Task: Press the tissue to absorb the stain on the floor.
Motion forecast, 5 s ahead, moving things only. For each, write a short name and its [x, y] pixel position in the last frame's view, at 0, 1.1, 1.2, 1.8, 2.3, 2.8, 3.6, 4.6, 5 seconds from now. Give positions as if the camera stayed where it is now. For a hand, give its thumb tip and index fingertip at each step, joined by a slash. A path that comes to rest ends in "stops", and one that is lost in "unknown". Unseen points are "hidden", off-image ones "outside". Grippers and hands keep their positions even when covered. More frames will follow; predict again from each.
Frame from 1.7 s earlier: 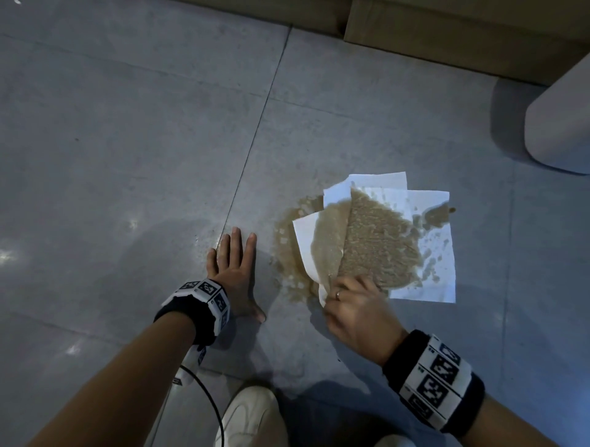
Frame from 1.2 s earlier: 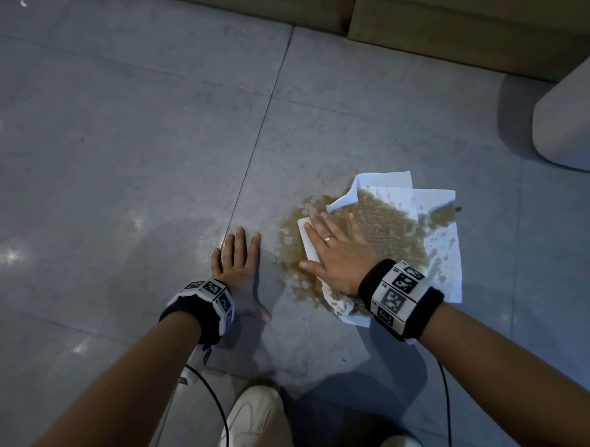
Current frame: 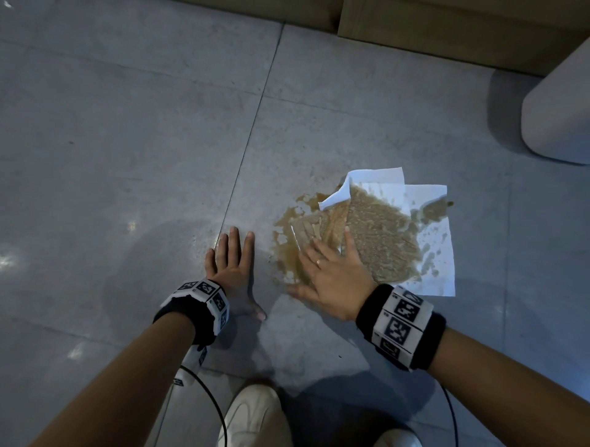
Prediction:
brown-soaked paper tissues: [374, 237] [375, 238] [375, 239] [373, 236] [380, 214] [386, 214] [396, 217] [342, 240] [341, 240]
right hand: [291, 290]/[294, 241] [319, 283]/[329, 253] [328, 282]/[323, 267] [334, 286]/[329, 282] [399, 201]/[393, 198] [382, 233]/[376, 227] [355, 222]/[352, 218] [315, 263]/[312, 262] [310, 266]/[315, 266]

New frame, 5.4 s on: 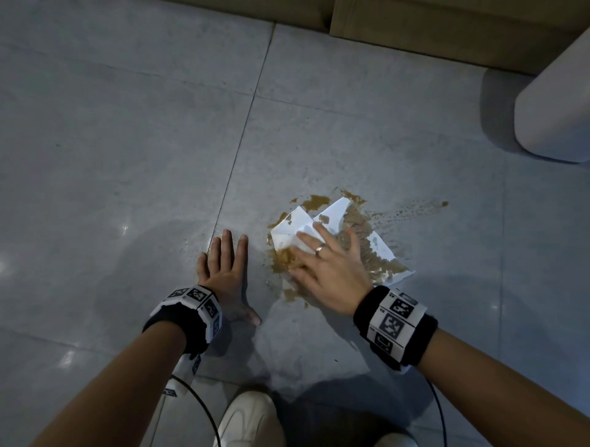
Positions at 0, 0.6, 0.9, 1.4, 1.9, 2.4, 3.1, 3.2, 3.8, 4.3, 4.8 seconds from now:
right hand: [284, 271]/[289, 250] [272, 277]/[281, 236] [268, 285]/[273, 239] [268, 255]/[279, 213] [276, 253]/[288, 216] [268, 260]/[276, 219] [264, 263]/[269, 222] [263, 273]/[269, 228] [286, 262]/[298, 230] [296, 249]/[306, 216] [306, 236]/[330, 202]

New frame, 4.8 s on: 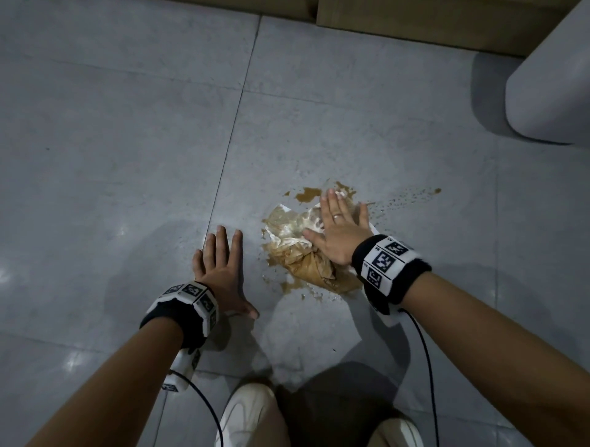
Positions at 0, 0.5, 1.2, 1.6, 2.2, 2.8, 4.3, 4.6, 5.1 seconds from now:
brown-soaked paper tissues: [323, 242] [320, 243] [321, 243] [322, 242] [322, 242] [326, 239] [354, 222] [342, 217] [350, 232]
right hand: [299, 228]/[323, 193] [302, 222]/[326, 189] [303, 240]/[317, 207] [296, 252]/[300, 214] [307, 248]/[297, 216] [303, 295]/[286, 251] [366, 207]/[360, 201] [330, 222]/[329, 211] [342, 243]/[331, 197]

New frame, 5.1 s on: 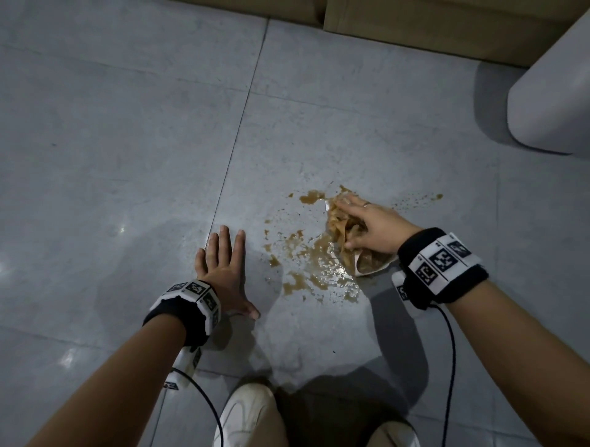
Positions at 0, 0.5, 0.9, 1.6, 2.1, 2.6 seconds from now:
brown-soaked paper tissues: [352, 235] [356, 236] [362, 187] [337, 228] [334, 229] [326, 248]
right hand: [344, 246]/[334, 200] [353, 227]/[344, 196] [367, 182]/[370, 157] [336, 247]/[333, 217] [340, 259]/[325, 238] [337, 263]/[322, 254]

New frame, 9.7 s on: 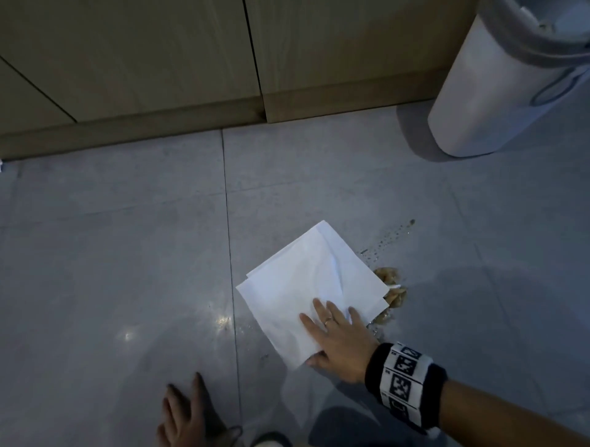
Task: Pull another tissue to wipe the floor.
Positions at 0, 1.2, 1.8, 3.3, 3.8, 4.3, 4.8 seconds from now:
white paper tissues: [312, 291] [308, 299] [309, 300] [306, 302] [302, 308] [298, 312] [293, 316]
left hand: [241, 404]/[212, 384] [249, 418]/[205, 376] [326, 354]/[293, 292] [320, 304]/[291, 280] [315, 321]/[286, 285] [300, 330]/[282, 316] [277, 351]/[248, 303]
right hand: [298, 359]/[303, 315] [284, 311]/[309, 257] [306, 329]/[312, 259] [311, 272]/[323, 244] [311, 285]/[323, 254] [306, 305]/[307, 267] [293, 333]/[294, 294]

